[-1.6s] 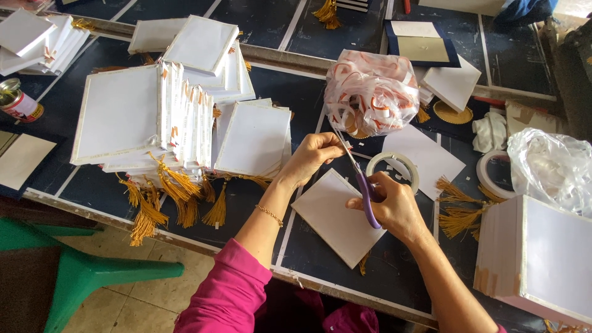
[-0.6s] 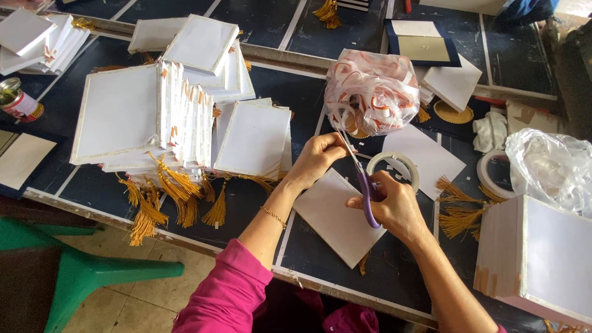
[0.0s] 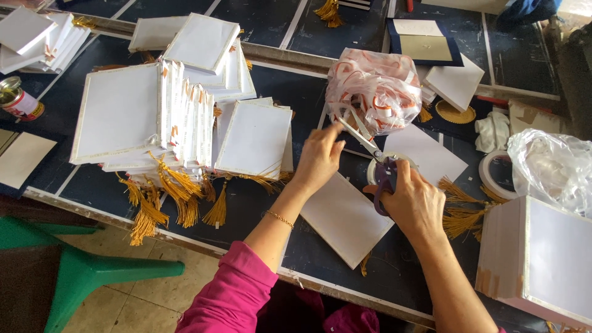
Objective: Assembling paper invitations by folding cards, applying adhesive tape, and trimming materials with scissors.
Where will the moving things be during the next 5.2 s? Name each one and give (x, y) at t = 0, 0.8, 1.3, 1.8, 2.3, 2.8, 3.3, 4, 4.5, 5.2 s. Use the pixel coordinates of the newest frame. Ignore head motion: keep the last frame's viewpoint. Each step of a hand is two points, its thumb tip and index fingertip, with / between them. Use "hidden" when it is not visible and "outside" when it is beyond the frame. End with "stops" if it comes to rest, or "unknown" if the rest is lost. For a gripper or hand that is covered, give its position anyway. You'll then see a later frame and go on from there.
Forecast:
purple-handled scissors: (379, 160) (379, 158) (384, 158) (379, 157) (377, 164) (443, 154) (427, 158) stops
small piece of white tape: hidden hidden hidden hidden (362, 152) (359, 141) (388, 158) (385, 166) (386, 166) (391, 157)
left hand: (342, 142)/(346, 128) (340, 139)/(334, 133) (340, 143)/(331, 138) (338, 136)/(344, 121) (360, 152)/(363, 153) (353, 143)/(357, 140) (378, 167)/(380, 160) (377, 175)/(380, 171) (373, 178)/(382, 176) (379, 167)/(387, 156)
right hand: (379, 190)/(396, 165) (384, 189)/(399, 164) (389, 191)/(404, 164) (386, 189)/(400, 164) (385, 193)/(396, 163) (425, 176)/(456, 164) (399, 169)/(397, 164) (388, 175)/(386, 175) (386, 179)/(384, 186) (435, 165)/(435, 167)

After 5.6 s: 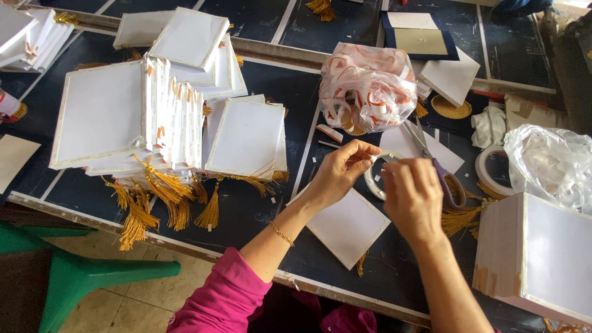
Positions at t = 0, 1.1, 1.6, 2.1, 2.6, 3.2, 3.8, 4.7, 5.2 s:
white invitation card with gold tassel: (341, 220) (341, 220) (341, 220) (342, 225) (347, 242) (335, 204) (337, 202) (336, 202) (328, 195)
small piece of white tape: (384, 154) (385, 164) (388, 166) (423, 193) (426, 226) (400, 196) (396, 196) (393, 196) (392, 199)
left hand: (372, 161)/(381, 153) (385, 169)/(381, 167) (386, 168)/(385, 167) (353, 230)/(358, 194) (331, 228)/(334, 234) (364, 198)/(375, 184) (362, 195)/(376, 183) (373, 198)/(386, 198) (354, 184)/(365, 179)
right hand: (391, 169)/(387, 166) (386, 167)/(385, 168) (394, 169)/(394, 170) (430, 202)/(426, 204) (432, 226)/(425, 221) (408, 195)/(399, 192) (399, 192)/(396, 199) (397, 189)/(394, 197) (416, 184)/(409, 192)

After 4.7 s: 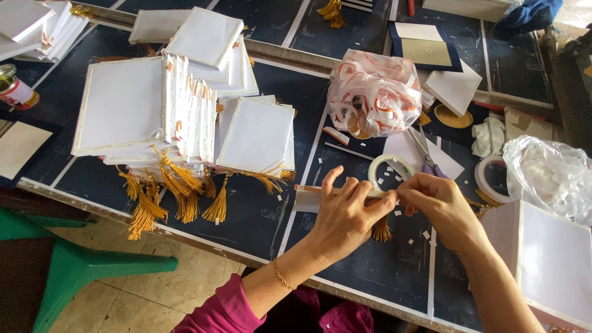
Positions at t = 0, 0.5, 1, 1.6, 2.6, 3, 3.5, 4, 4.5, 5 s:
purple-handled scissors: (428, 161) (428, 161) (428, 161) (428, 161) (427, 162) (441, 159) (395, 153) (384, 156) (371, 163) (372, 161)
white invitation card with gold tassel: (342, 201) (335, 194) (261, 131) (262, 139) stops
small piece of white tape: (397, 197) (395, 201) (400, 213) hidden hidden hidden hidden hidden hidden hidden
white tape strip with orange edge: (336, 136) (336, 136) (336, 136) (346, 138) (357, 142) (345, 148) (354, 146) (355, 132) (354, 132) (361, 135)
left hand: (379, 198)/(391, 198) (361, 184)/(371, 179) (244, 97)/(224, 72) (337, 144)/(346, 137) (355, 140)/(360, 137) (349, 137)/(357, 133) (363, 143)/(359, 126) (346, 129)/(343, 122) (352, 133)/(349, 129) (361, 138)/(360, 133)
right hand: (401, 191)/(398, 199) (418, 186)/(412, 194) (411, 204)/(408, 205) (474, 233)/(466, 247) (424, 188)/(440, 175) (445, 178)/(456, 160) (391, 175)/(386, 162) (382, 176)/(376, 163) (367, 193)/(369, 169) (361, 193)/(377, 166)

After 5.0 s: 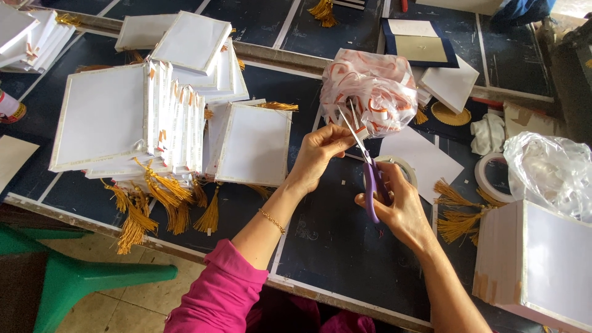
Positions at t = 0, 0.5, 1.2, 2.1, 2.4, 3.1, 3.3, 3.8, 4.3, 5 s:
purple-handled scissors: (368, 164) (371, 160) (377, 162) (367, 166) (365, 168) (364, 171) (362, 172) (359, 172) stops
white tape strip with orange edge: (356, 137) (357, 148) (344, 136) (350, 134) (348, 139) (345, 144) (343, 140) (339, 139) (339, 141) (341, 143)
left hand: (356, 140)/(355, 135) (361, 146)/(365, 140) (348, 139)/(344, 133) (350, 136)/(347, 127) (356, 142)/(351, 132) (355, 147)/(342, 132) (351, 146)/(337, 128) stops
right hand: (358, 198)/(373, 168) (357, 193)/(375, 167) (373, 184)/(368, 170) (356, 195)/(369, 171) (353, 200)/(367, 175) (353, 197)/(366, 181) (350, 200)/(363, 184) (346, 204)/(363, 186) (349, 204)/(361, 191) (346, 204)/(360, 196)

